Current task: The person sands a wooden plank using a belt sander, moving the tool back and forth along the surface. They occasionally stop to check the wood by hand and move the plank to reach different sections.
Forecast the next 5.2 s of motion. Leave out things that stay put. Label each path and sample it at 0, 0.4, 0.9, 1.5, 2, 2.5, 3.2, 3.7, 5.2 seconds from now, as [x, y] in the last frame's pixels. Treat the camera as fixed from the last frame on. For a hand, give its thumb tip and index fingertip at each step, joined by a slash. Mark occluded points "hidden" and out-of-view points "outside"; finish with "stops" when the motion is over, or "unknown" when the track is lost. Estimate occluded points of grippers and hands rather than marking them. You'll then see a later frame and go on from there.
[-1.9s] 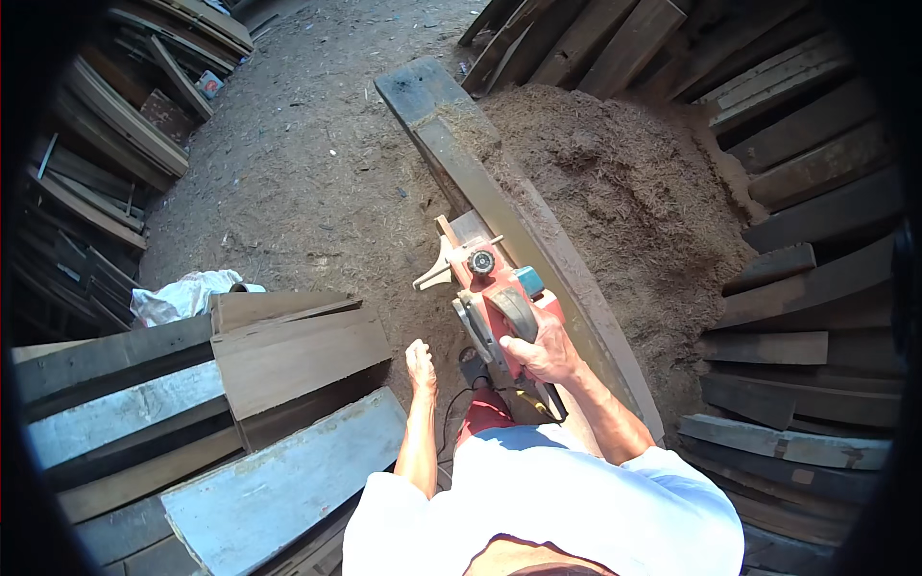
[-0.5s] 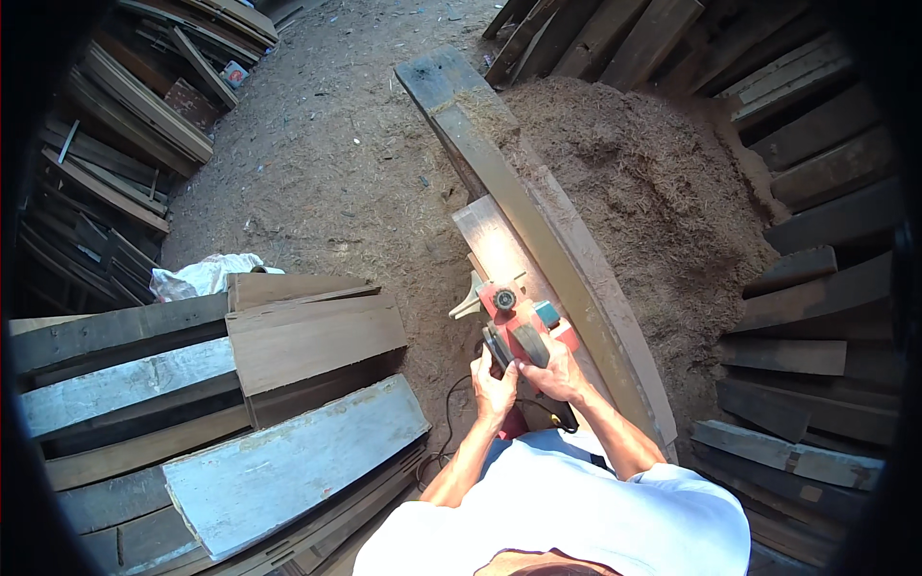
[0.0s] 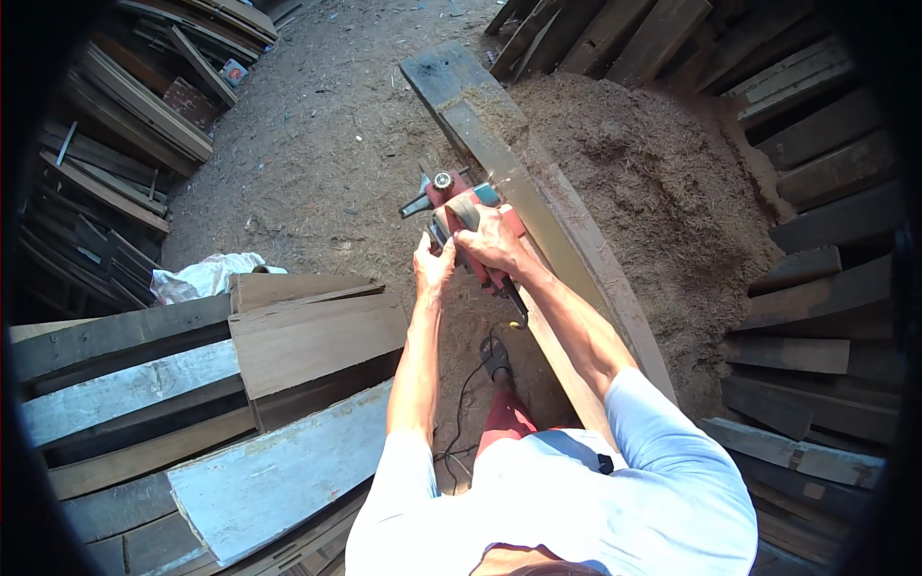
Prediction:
red electric planer-style sander: [462, 215] [519, 318] [513, 308] [486, 264] [525, 332] [462, 216] [525, 334] [450, 215] [460, 220]
left hand: [455, 235]/[443, 226] [516, 346]/[497, 327] [510, 335]/[484, 313] [479, 291]/[473, 275] [525, 358]/[495, 333] [458, 239]/[449, 231] [521, 359]/[496, 335] [445, 238]/[436, 230] [457, 243]/[450, 233]
right hand: [458, 236]/[465, 221] [522, 353]/[523, 325] [514, 339]/[519, 317] [487, 293]/[492, 273] [527, 363]/[531, 345] [462, 240]/[467, 228] [528, 367]/[534, 352] [447, 244]/[457, 235] [457, 247]/[466, 233]

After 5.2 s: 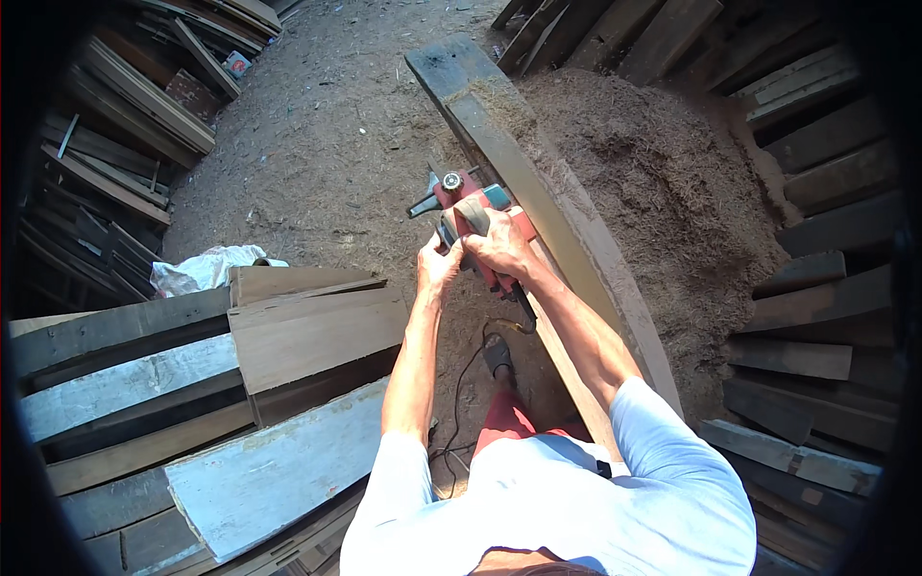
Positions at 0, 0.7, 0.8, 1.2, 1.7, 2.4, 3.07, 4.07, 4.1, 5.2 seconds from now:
red electric planer-style sander: [470, 215] [534, 338] [521, 312] [461, 208] [526, 315] [500, 279] [522, 293] [493, 257] [490, 248] [555, 377]
left hand: [466, 237]/[459, 227] [534, 364]/[505, 337] [518, 340]/[496, 314] [458, 231]/[450, 224] [521, 341]/[504, 322] [497, 305]/[480, 283] [513, 318]/[503, 302] [491, 281]/[480, 266] [485, 271]/[476, 257] [548, 397]/[528, 377]
right hand: [466, 242]/[475, 227] [536, 369]/[540, 350] [524, 346]/[528, 328] [459, 234]/[469, 224] [527, 346]/[533, 325] [500, 308]/[506, 287] [520, 325]/[525, 302] [495, 286]/[501, 268] [489, 276]/[496, 258] [558, 409]/[562, 392]

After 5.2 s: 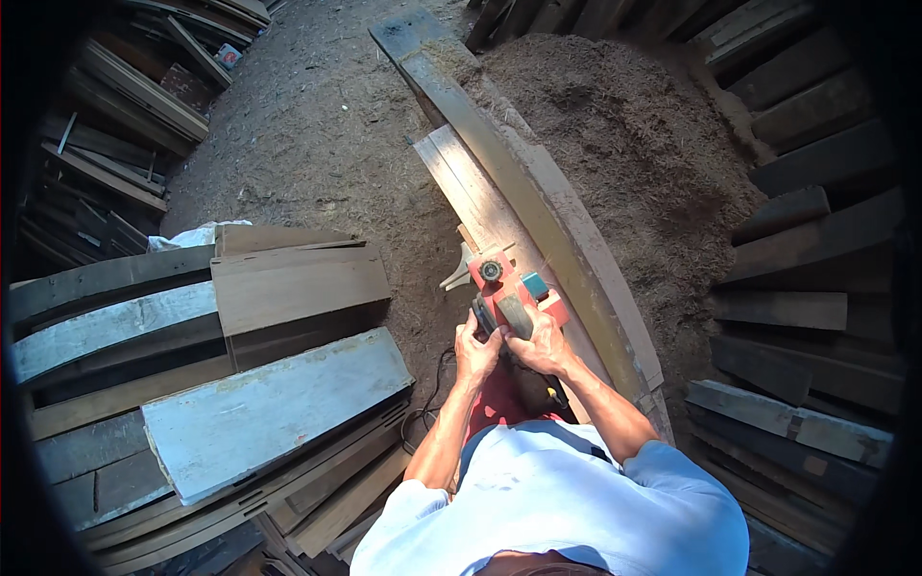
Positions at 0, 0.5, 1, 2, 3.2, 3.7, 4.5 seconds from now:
red electric planer-style sander: [507, 305] [436, 192] [521, 322] [452, 199] [532, 341] [446, 192] [547, 370]
left hand: [504, 330]/[483, 310] [431, 211]/[428, 206] [516, 346]/[498, 327] [448, 220]/[441, 211] [526, 364]/[501, 341] [439, 212]/[432, 201] [541, 390]/[514, 367]
right hand: [506, 333]/[512, 318] [435, 215]/[438, 206] [523, 355]/[527, 337] [449, 221]/[457, 211] [536, 377]/[537, 359] [442, 210]/[442, 199] [552, 405]/[553, 386]

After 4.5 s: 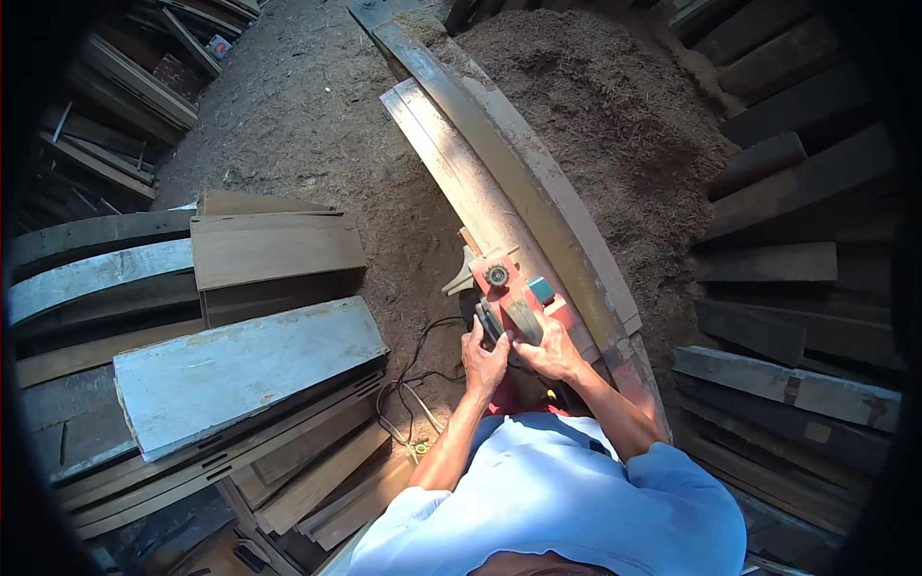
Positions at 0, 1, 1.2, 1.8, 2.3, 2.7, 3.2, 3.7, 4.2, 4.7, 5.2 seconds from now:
red electric planer-style sander: [513, 311] [422, 156] [443, 195] [553, 381] [501, 295] [448, 193] [441, 182] [547, 368] [519, 315] [430, 186] [519, 314]
left hand: [508, 335]/[480, 313] [416, 177]/[410, 174] [437, 217]/[430, 209] [547, 397]/[523, 373] [494, 320]/[473, 299] [441, 216]/[436, 207] [435, 205]/[429, 199] [542, 389]/[518, 366] [514, 338]/[495, 321] [422, 208]/[411, 206] [513, 339]/[493, 317]
right hand: [517, 343]/[518, 325] [415, 179]/[423, 172] [438, 218]/[448, 208] [557, 413]/[558, 397] [505, 330]/[506, 311] [442, 216]/[449, 203] [433, 207]/[444, 196] [550, 401]/[553, 386] [522, 350]/[520, 330] [424, 210]/[427, 201] [520, 347]/[523, 331]

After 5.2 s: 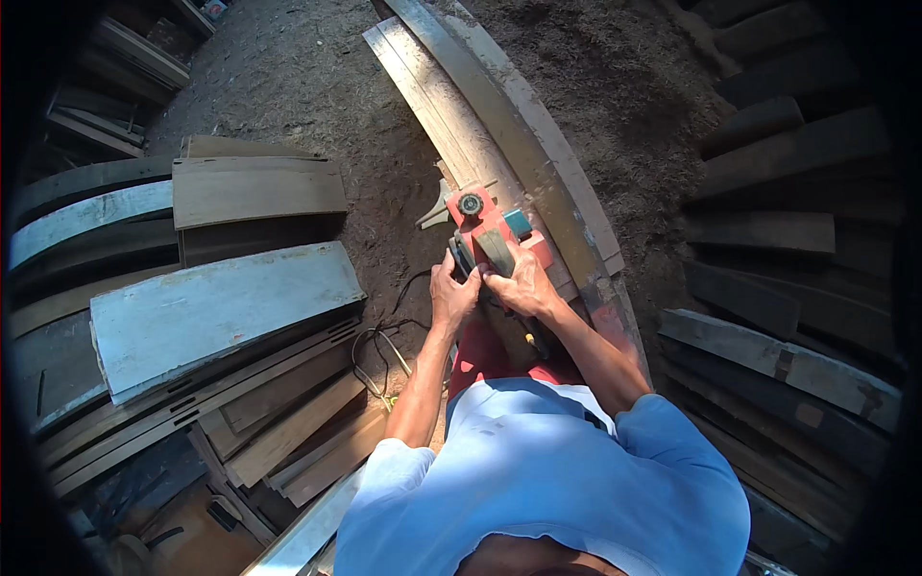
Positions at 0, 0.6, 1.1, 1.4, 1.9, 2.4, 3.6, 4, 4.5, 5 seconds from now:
red electric planer-style sander: [488, 242] [489, 248] [422, 123] [459, 187] [518, 306] [439, 150] [510, 287] [462, 193] [528, 326] [462, 198]
left hand: [483, 270]/[463, 246] [480, 272]/[465, 251] [415, 141]/[409, 143] [450, 210]/[441, 199] [513, 324]/[487, 298] [430, 172]/[421, 166] [501, 310]/[476, 286] [451, 212]/[441, 202] [522, 345]/[496, 318] [454, 225]/[442, 206]
right hand: [487, 273]/[492, 259] [489, 282]/[492, 262] [413, 141]/[419, 134] [455, 214]/[463, 204] [520, 341]/[522, 324] [430, 171]/[441, 165] [511, 323]/[515, 305] [464, 224]/[467, 213] [531, 361]/[532, 344] [458, 226]/[465, 213]

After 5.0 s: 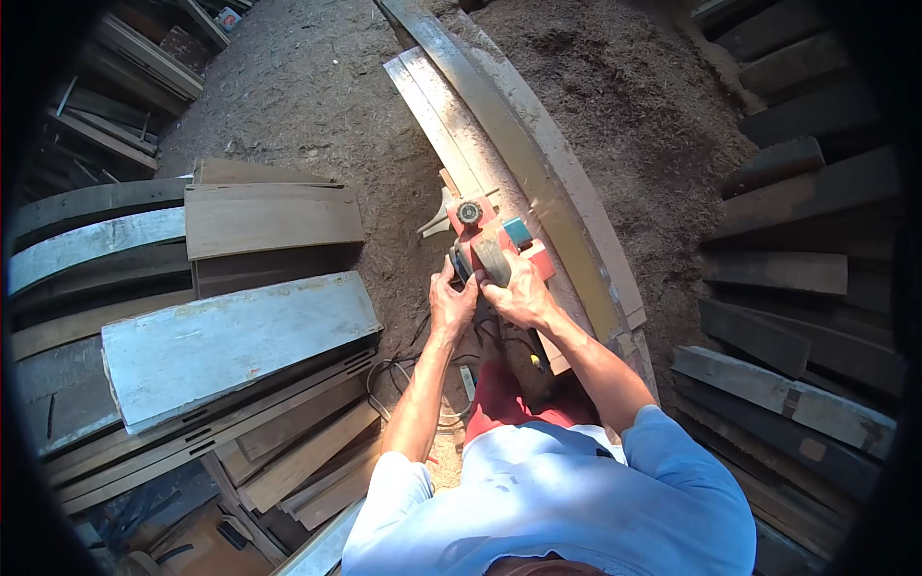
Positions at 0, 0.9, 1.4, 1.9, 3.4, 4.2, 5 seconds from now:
red electric planer-style sander: [488, 251] [500, 274] [535, 351] [493, 251] [504, 270] [505, 275] [543, 366]
left hand: [479, 276]/[466, 255] [490, 296]/[472, 276] [524, 367]/[504, 343] [480, 266]/[471, 258] [490, 285]/[481, 271] [488, 289]/[479, 277] [534, 379]/[517, 358]
right hand: [485, 283]/[493, 268] [500, 310]/[505, 294] [535, 388]/[541, 372] [495, 287]/[501, 273] [502, 308]/[509, 289] [502, 315]/[508, 291] [542, 400]/[547, 383]

